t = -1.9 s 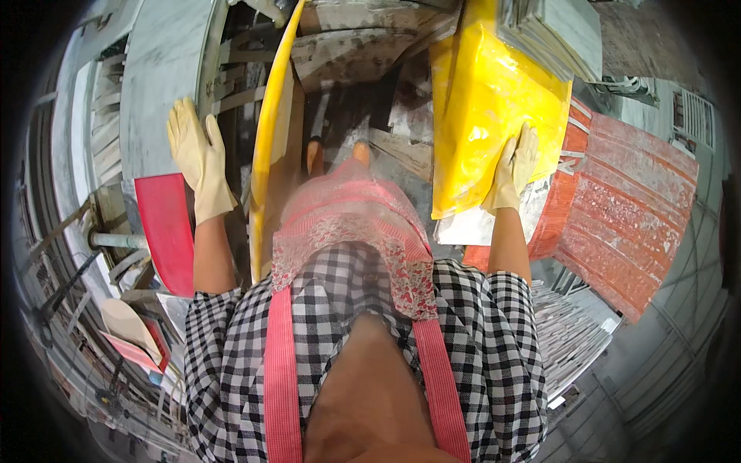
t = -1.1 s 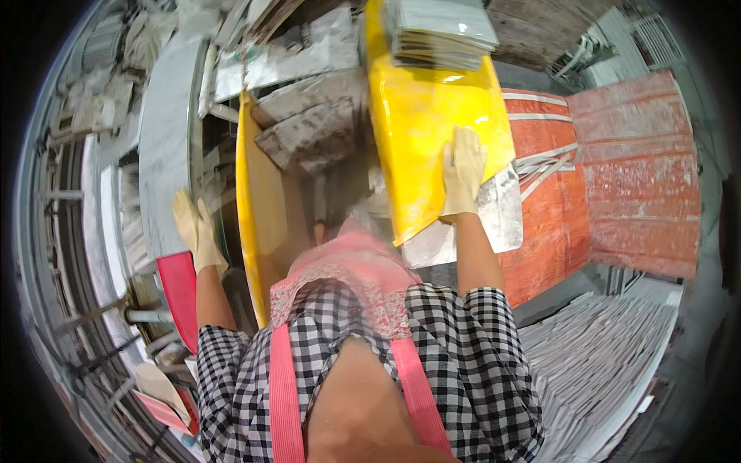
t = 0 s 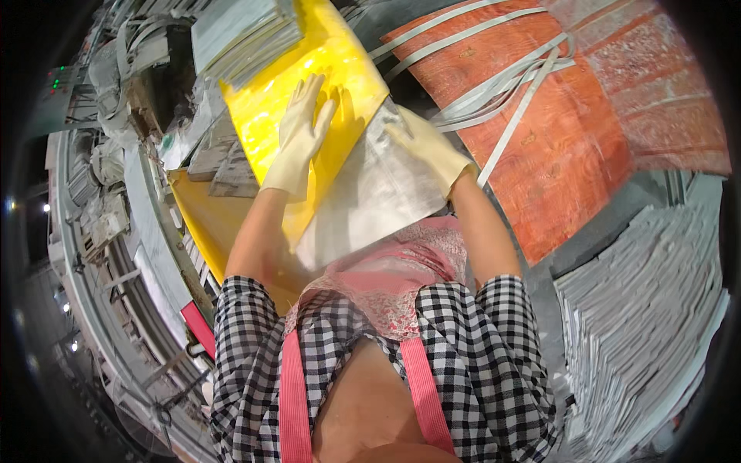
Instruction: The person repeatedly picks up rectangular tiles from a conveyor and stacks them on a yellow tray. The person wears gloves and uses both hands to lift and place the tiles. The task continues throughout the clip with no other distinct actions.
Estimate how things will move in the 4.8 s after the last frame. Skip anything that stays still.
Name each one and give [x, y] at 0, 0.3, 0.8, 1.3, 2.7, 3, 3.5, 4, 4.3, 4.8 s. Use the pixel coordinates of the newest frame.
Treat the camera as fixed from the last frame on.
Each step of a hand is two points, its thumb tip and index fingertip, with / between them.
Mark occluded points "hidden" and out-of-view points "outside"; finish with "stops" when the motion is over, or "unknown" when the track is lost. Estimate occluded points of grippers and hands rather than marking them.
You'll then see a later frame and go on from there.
left hand: [336, 105]/[324, 77] [325, 112]/[298, 86] [273, 141]/[272, 123] [284, 144]/[262, 126] [297, 145]/[279, 122] [313, 138]/[297, 119] [337, 203]/[338, 180] [216, 251]/[202, 254] [220, 265]/[210, 263] [224, 274]/[212, 273]
right hand: [387, 127]/[390, 102] [402, 136]/[399, 125] [475, 196]/[469, 201] [474, 184]/[473, 182] [477, 174]/[473, 176] [472, 130]/[465, 131] [374, 106]/[371, 88] [361, 85]/[353, 66] [365, 100]/[357, 81] [368, 106]/[363, 84]

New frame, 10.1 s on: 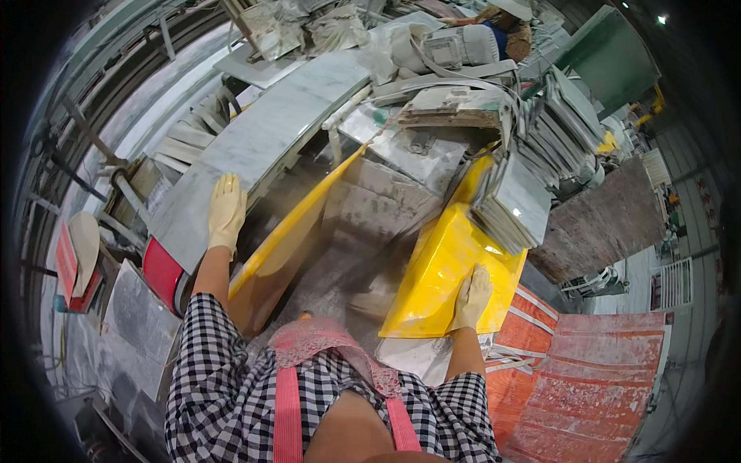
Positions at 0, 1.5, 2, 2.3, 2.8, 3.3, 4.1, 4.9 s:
grey-white marble tile: [185, 231] [185, 231] [185, 231] [185, 231] [185, 231] [185, 231] [185, 231] [168, 252]

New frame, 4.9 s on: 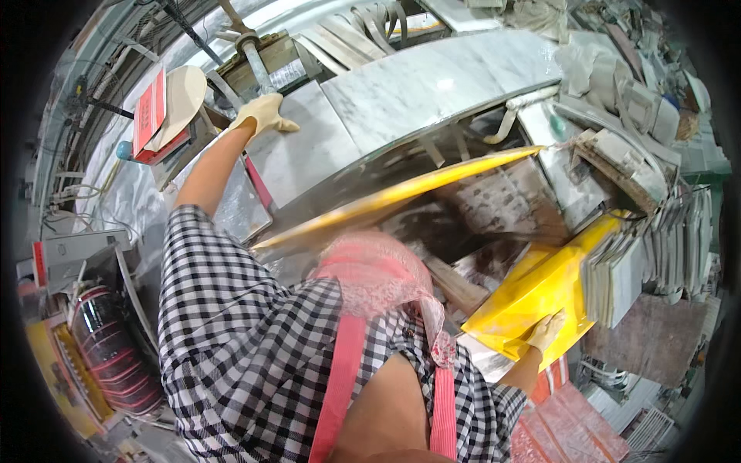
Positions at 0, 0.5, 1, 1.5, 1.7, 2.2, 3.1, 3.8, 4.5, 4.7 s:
grey-white marble tile: [299, 145] [284, 137] [613, 267] [630, 288] [624, 284] [627, 288] [627, 288] hidden hidden hidden
grey-white marble tile: [386, 98] [386, 98] [386, 98] [386, 98] [386, 98] [383, 125] [432, 121] [632, 291] stops
grey-white marble tile: hidden hidden hidden hidden hidden [450, 92] [450, 92] [450, 92] [450, 92] [422, 96]
left hand: [294, 129]/[279, 106] [272, 97]/[259, 97] [628, 224]/[622, 217] [643, 272]/[632, 267] [640, 286]/[635, 264] [398, 104]/[388, 79] [429, 75]/[411, 67] [644, 271]/[636, 262] [438, 107]/[430, 93] [371, 80]/[360, 62]
right hand: [551, 314]/[562, 308] [544, 318]/[557, 312] [570, 337]/[573, 330] [626, 318]/[630, 316] [622, 313]/[626, 315] [624, 321]/[632, 321] [557, 327]/[566, 324] [633, 332]/[635, 324] [628, 319]/[632, 318] [630, 321]/[637, 318]

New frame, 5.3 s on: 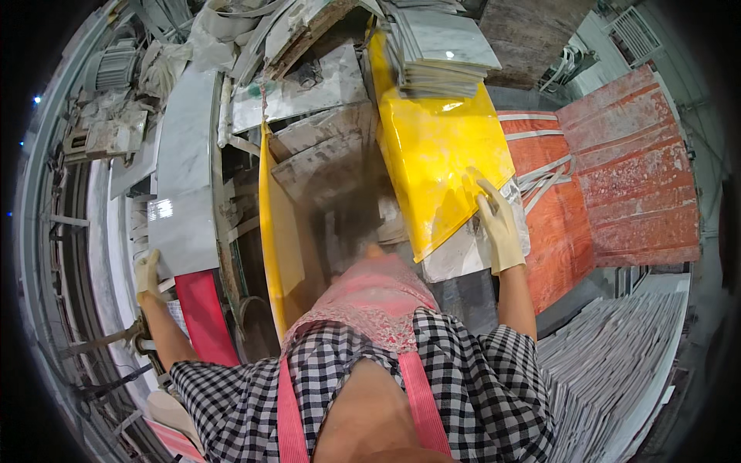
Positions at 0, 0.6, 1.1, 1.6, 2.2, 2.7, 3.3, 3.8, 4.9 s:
grey-white marble tile: [183, 235] [156, 220] [429, 33] [416, 32] [442, 20] [442, 20] [442, 20] [442, 20] hidden
grey-white marble tile: [185, 156] [185, 156] [185, 156] [185, 156] [185, 156] [185, 156] [154, 173] [163, 148] [431, 8]
left hand: [157, 249]/[155, 257] [131, 225]/[133, 228] [380, 16]/[374, 25] [380, 5]/[355, 17] [177, 227]/[177, 225] [199, 200]/[205, 197] [166, 193]/[178, 201] [159, 167]/[176, 166] outside/[386, 2]
right hand: [477, 197]/[474, 182] [481, 168]/[476, 158] [515, 62]/[507, 56] [452, 38]/[458, 29] [438, 53]/[433, 38] [399, 146]/[395, 124] [381, 147]/[378, 126] [339, 127]/[332, 126] [507, 17]/[498, 15]

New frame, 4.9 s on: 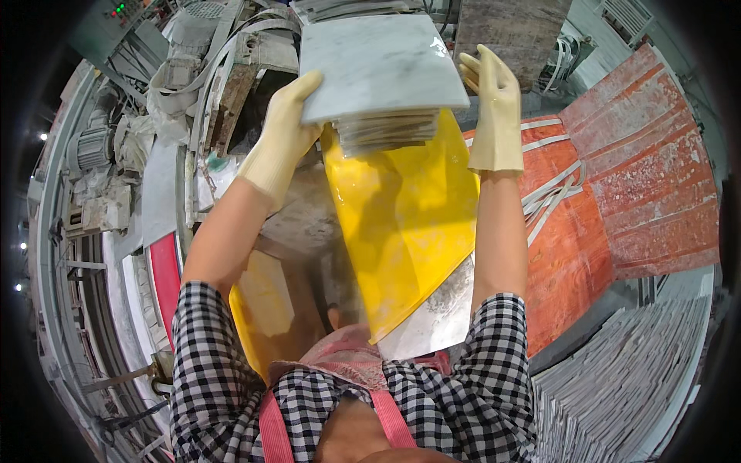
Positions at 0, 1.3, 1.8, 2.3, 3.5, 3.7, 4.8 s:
grey-white marble tile: [160, 208] [160, 208] [160, 208] [158, 218] [192, 177] [284, 125] [362, 72]
left hand: [317, 72]/[328, 72] [346, 80]/[326, 77] [180, 233]/[188, 229] [173, 238]/[184, 238] [163, 220]/[177, 201] [236, 150]/[257, 132] [291, 90]/[294, 94]
right hand: [476, 57]/[468, 51] [444, 61]/[452, 52] [349, 208]/[342, 183] [351, 212]/[346, 186] [402, 77]/[421, 79] [414, 85]/[419, 76] [408, 83]/[433, 62]

